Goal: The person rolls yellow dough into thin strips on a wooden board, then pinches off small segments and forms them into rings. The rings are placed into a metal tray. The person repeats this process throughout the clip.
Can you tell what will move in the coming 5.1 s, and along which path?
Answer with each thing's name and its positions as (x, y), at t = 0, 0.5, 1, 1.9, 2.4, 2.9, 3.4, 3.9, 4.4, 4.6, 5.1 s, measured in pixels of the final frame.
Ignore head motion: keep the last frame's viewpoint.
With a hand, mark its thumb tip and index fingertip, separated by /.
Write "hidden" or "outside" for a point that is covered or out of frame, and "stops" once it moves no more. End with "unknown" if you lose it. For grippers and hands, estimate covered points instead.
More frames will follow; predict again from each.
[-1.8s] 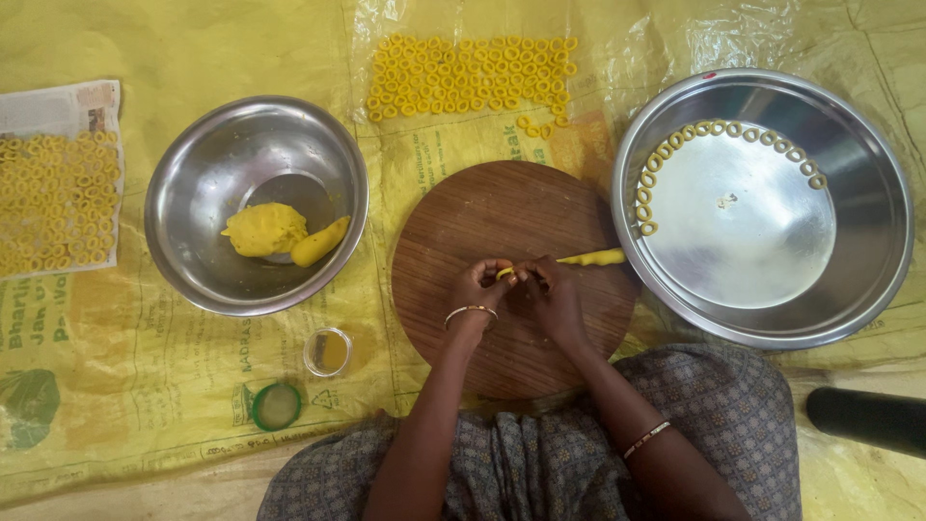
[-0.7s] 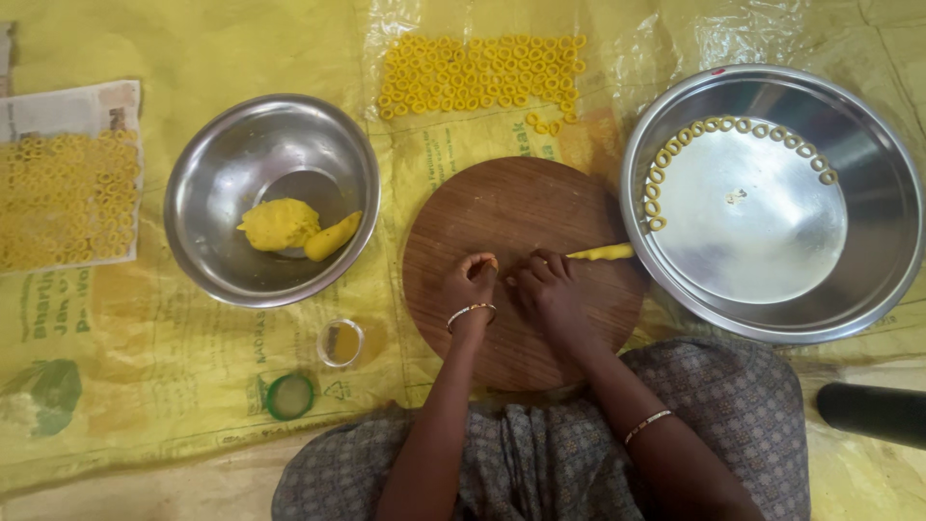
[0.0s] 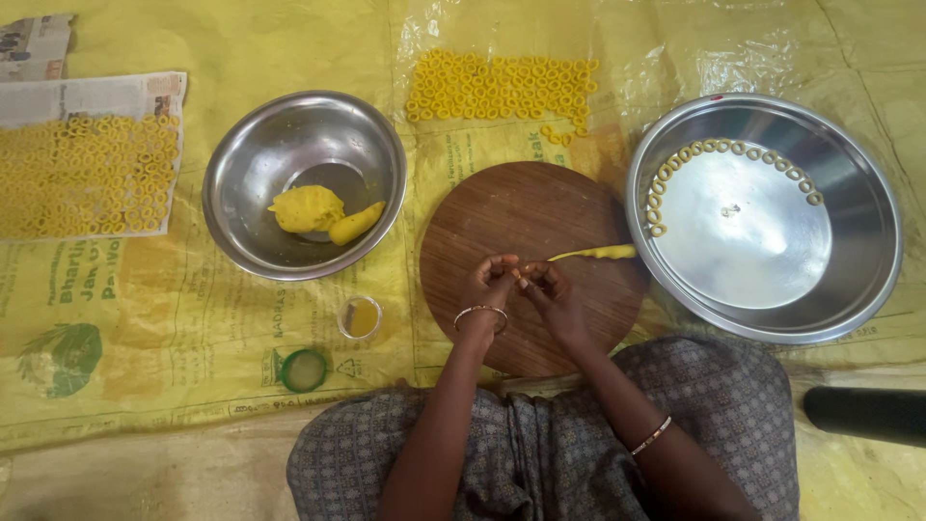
tapered yellow dough strip: (598, 253) (598, 253) (598, 253) (598, 253) (598, 258) (596, 257) (599, 256) (598, 259) (609, 260) (609, 259) (618, 258)
small yellow dough ring: (517, 274) (522, 280) (520, 283) (492, 284) (477, 284) stops
left hand: (516, 272)/(516, 262) (520, 275)/(523, 268) (515, 274)/(513, 265) (485, 270)/(483, 263) (539, 269)/(537, 258) (547, 261)/(540, 263) (546, 258)/(544, 259) (554, 263)/(548, 261) (561, 265)/(559, 264) stops
right hand: (521, 282)/(519, 271) (536, 278)/(532, 275) (532, 281)/(530, 272) (569, 289)/(564, 287) (566, 285)/(565, 280) (553, 292)/(577, 262) (567, 276)/(561, 270) (567, 274)/(572, 270) (571, 271)/(572, 266) (574, 272)/(572, 266) (580, 275)/(574, 255)

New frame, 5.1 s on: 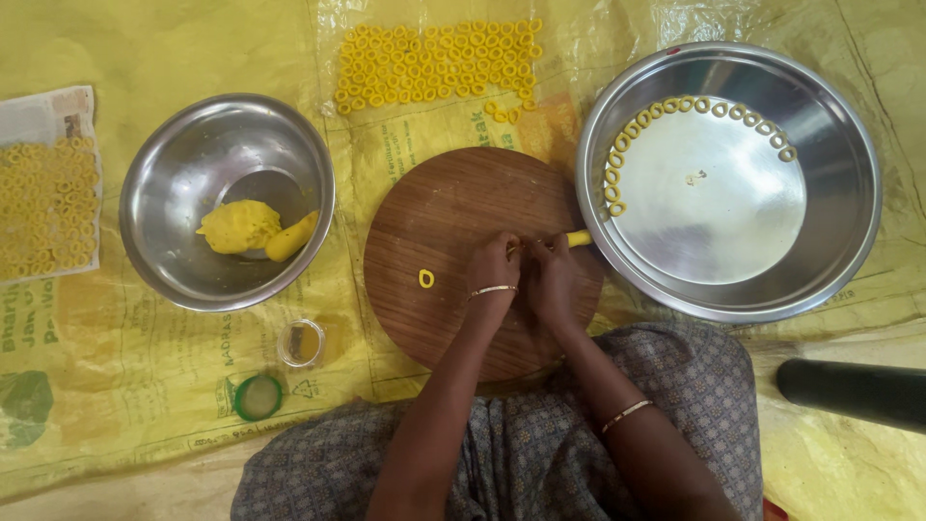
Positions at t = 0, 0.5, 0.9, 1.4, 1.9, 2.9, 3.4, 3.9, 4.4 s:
tapered yellow dough strip: (570, 239) (568, 243) (549, 250) stops
small yellow dough ring: hidden hidden (464, 265) (478, 272) (478, 271) (489, 266) (643, 221) (633, 233) (635, 232)
left hand: (516, 249)/(512, 241) (494, 249)/(489, 243) (458, 258)/(463, 250) (467, 265)/(470, 259) (466, 262)/(466, 254) (477, 263)/(481, 255) (483, 264)/(485, 250) (489, 265)/(489, 255) (491, 265)/(491, 255)
right hand: (532, 259)/(524, 237) (522, 257)/(520, 250) (511, 267)/(514, 252) (491, 274)/(483, 266) (496, 271)/(487, 264) (487, 267)/(491, 261) (644, 219)/(647, 219) (639, 228)/(643, 235) (644, 231)/(646, 232)

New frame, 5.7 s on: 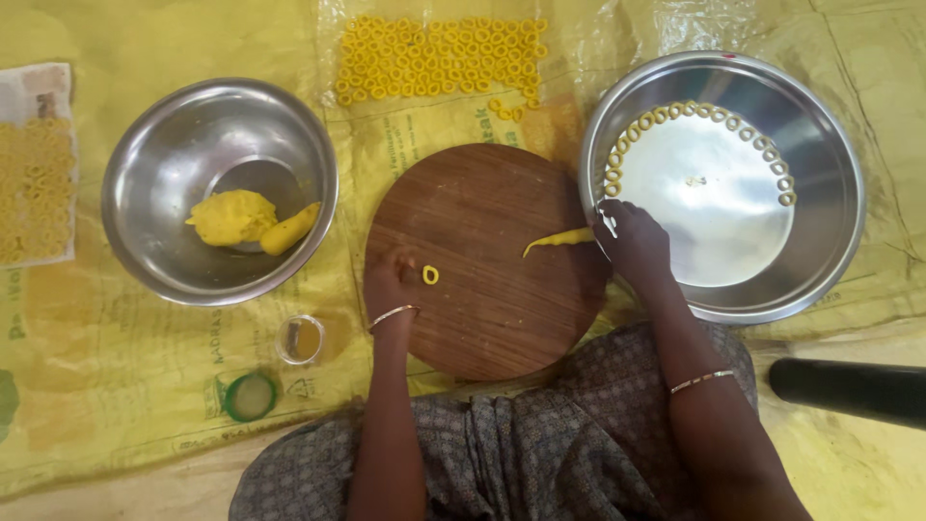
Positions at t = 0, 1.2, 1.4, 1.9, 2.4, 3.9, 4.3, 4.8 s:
tapered yellow dough strip: (563, 237) (563, 237) (563, 237) (563, 237) (563, 237) (544, 245) (457, 278) (438, 281)
small yellow dough ring: (430, 275) (479, 264) (478, 263) (506, 242) (617, 214) (608, 199) stops
left hand: (411, 265)/(411, 248) (463, 262)/(468, 258) (468, 264)/(466, 257) (472, 257)/(471, 246) (475, 259)/(474, 251) (407, 274)/(406, 255) (374, 262)/(377, 248) (391, 252)/(392, 239)
right hand: (591, 219)/(601, 208) (489, 265)/(481, 258) (491, 264)/(482, 258) (517, 247)/(516, 233) (626, 213)/(622, 210) (562, 246)/(555, 227) (490, 271)/(472, 257) (478, 276)/(462, 259)

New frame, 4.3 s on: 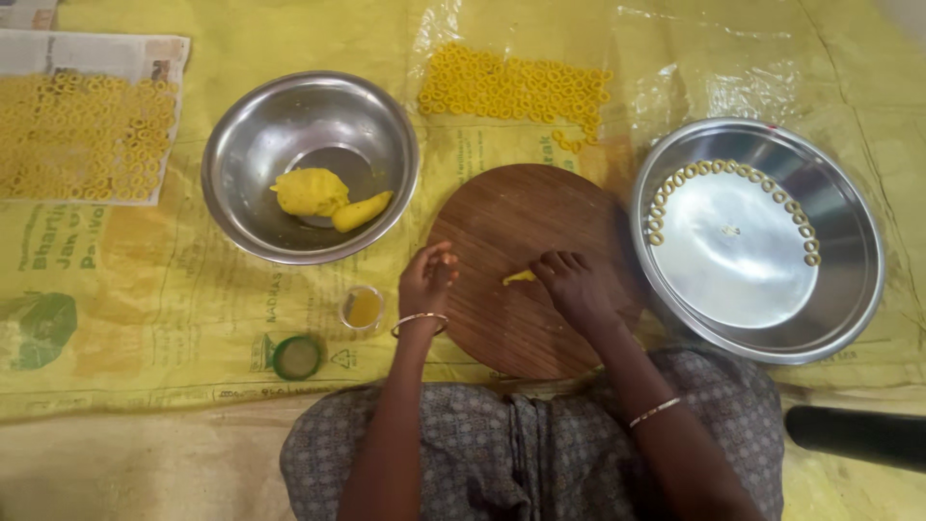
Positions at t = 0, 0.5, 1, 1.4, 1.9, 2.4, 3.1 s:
tapered yellow dough strip: (531, 275) (516, 273) (521, 276) (525, 257) (525, 271) (528, 277) (533, 268)
left hand: (448, 254)/(448, 245) (463, 249)/(462, 240) (463, 257)/(465, 245) (468, 255)/(468, 244) stops
right hand: (549, 282)/(534, 267) (540, 283)/(528, 265) (531, 296)/(529, 261) (494, 293)/(500, 250) (496, 322)/(505, 276) (498, 324)/(507, 280) (501, 308)/(512, 265)

